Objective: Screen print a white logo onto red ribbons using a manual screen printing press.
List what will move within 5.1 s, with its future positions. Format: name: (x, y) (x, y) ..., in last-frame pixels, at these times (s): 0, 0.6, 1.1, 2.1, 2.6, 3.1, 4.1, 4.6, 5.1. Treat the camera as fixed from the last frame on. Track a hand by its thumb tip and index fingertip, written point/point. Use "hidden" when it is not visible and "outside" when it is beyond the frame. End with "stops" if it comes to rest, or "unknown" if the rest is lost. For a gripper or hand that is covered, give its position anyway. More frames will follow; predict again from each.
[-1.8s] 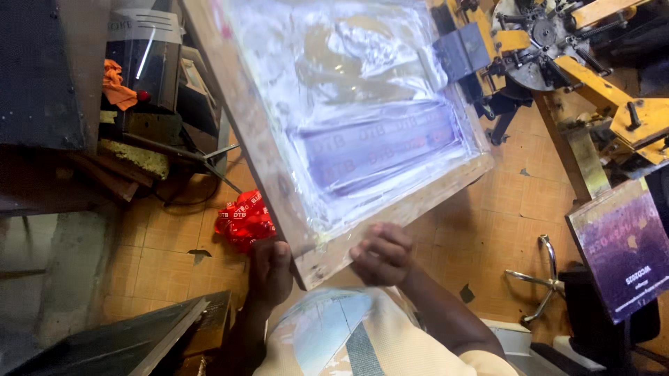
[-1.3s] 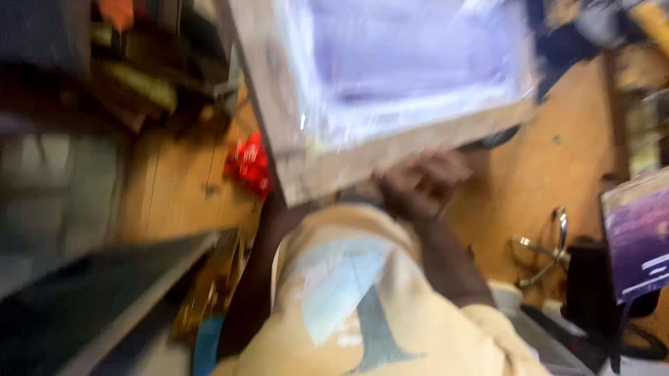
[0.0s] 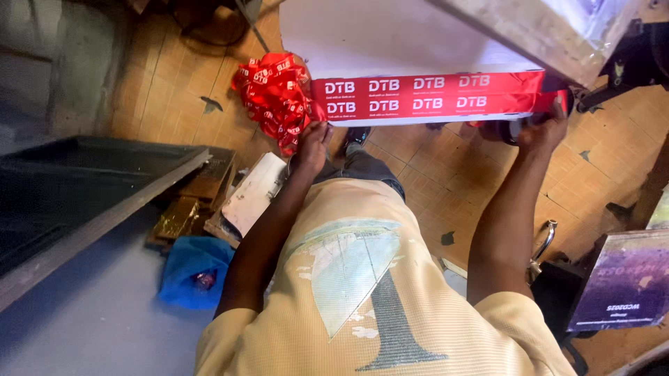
red ribbon with white logos: (429, 106) (447, 108) (407, 106) (356, 103) (357, 104) (357, 104) (356, 108) (356, 105) (424, 105)
left hand: (326, 124)/(322, 122) (340, 118)/(340, 124) (228, 118)/(235, 112) (174, 117)/(177, 119) (174, 116)/(177, 117) (177, 117)/(178, 118) (189, 119)/(187, 119) (194, 116)/(192, 120) (378, 148)/(382, 113)
right hand: (556, 95)/(555, 90) (575, 123)/(586, 113) (590, 103)/(592, 101) (532, 94)/(534, 108) (530, 95)/(534, 108) (530, 95)/(536, 110) (531, 96)/(538, 104) (524, 91)/(538, 103) (373, 134)/(379, 116)

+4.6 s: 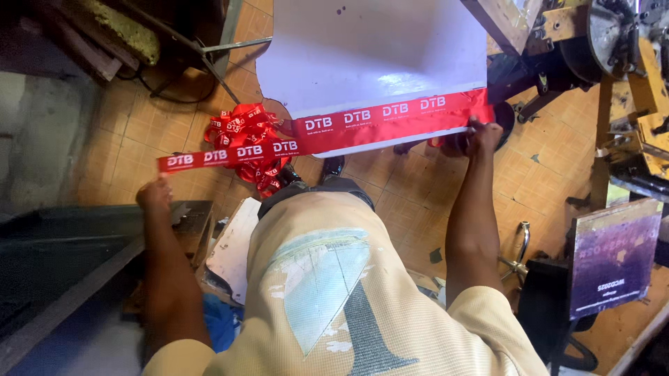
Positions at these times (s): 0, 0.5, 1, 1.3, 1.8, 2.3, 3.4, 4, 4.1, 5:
red ribbon with white logos: (326, 142) (387, 132) (400, 133) stops
red ribbon with white logos: (391, 111) (391, 111) (391, 111) (394, 113) (395, 115) (409, 112) (369, 128) (336, 129) (334, 127) (330, 130)
left hand: (166, 173)/(164, 177) (353, 178)/(352, 146) (288, 149)/(289, 148) (279, 126)/(291, 130) (301, 143)/(297, 145) (302, 140)/(303, 146) (201, 162)/(205, 159) (143, 163)/(145, 162) (140, 163)/(141, 162) (137, 169)/(142, 171)
right hand: (469, 112)/(483, 121) (346, 165)/(349, 148) (491, 107)/(497, 101) (499, 92)/(489, 106) (498, 90)/(465, 95) (515, 97)/(516, 96) (505, 102)/(512, 103) (488, 103)/(492, 100) stops

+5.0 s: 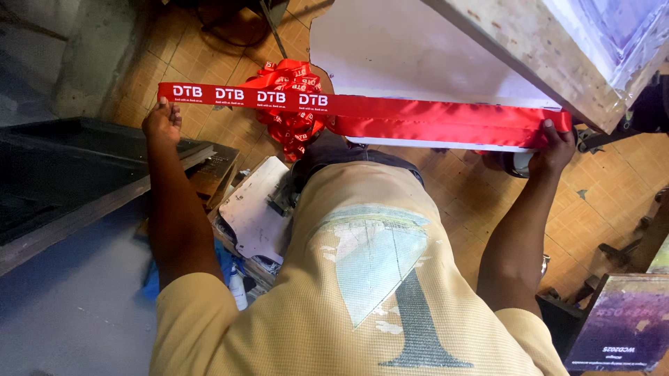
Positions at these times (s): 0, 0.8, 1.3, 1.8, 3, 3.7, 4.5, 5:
wooden screen printing frame: (565, 47) (565, 47) (565, 47) (565, 47) (565, 47) outside (445, 25) (425, 73)
small dark squeegee: hidden hidden hidden hidden outside outside outside (523, 59)
red ribbon with white logos: (364, 107) (356, 106) (358, 105) (441, 111) hidden hidden hidden hidden
left hand: (167, 98)/(172, 102) (168, 97)/(174, 101) (180, 101)/(184, 105) (390, 130)/(390, 108) (398, 142)/(393, 114) (352, 129)/(351, 110) (291, 92)/(294, 104) (306, 129)/(311, 133)
right hand: (544, 121)/(555, 115) (543, 119)/(550, 122) (542, 124)/(553, 129) (386, 133)/(389, 120) (452, 133)/(453, 127) (503, 172)/(509, 142) (607, 41)/(635, 43) (513, 79)/(527, 67)

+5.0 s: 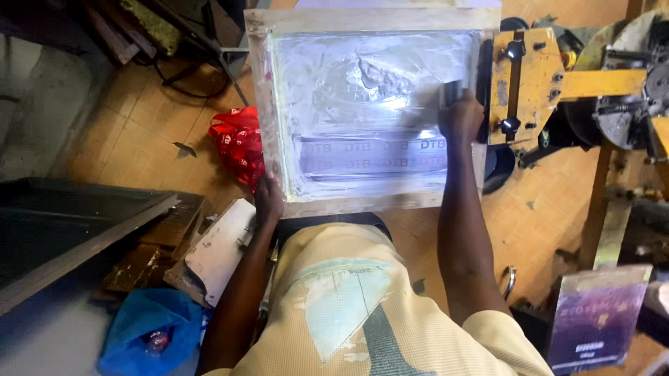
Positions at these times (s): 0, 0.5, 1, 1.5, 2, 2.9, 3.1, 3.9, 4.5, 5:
wooden screen printing frame: (371, 111) (353, 105) (338, 111) (338, 110) (320, 107) (324, 104) (324, 96) (342, 117) (327, 108) (354, 111)
small dark squeegee: (447, 96) (441, 141) (447, 141) (264, 142) (448, 159) (422, 139) (445, 135) (254, 140) (446, 104) (468, 95)
left hand: (269, 170)/(275, 173) (269, 174)/(277, 185) (273, 174)/(279, 174) (281, 178)/(280, 184) (277, 174)/(276, 182) (271, 174)/(269, 179) (270, 172)/(268, 176) (292, 187)/(284, 192) (272, 173)/(275, 182) (265, 187)/(274, 205)
right hand: (448, 108)/(457, 97) (445, 156)/(455, 147) (464, 156)/(471, 147) (301, 165)/(309, 150) (459, 169)/(470, 169) (438, 158)/(445, 153) (461, 151)/(467, 150) (282, 162)/(299, 155) (461, 111)/(471, 97) (460, 109)/(468, 93)

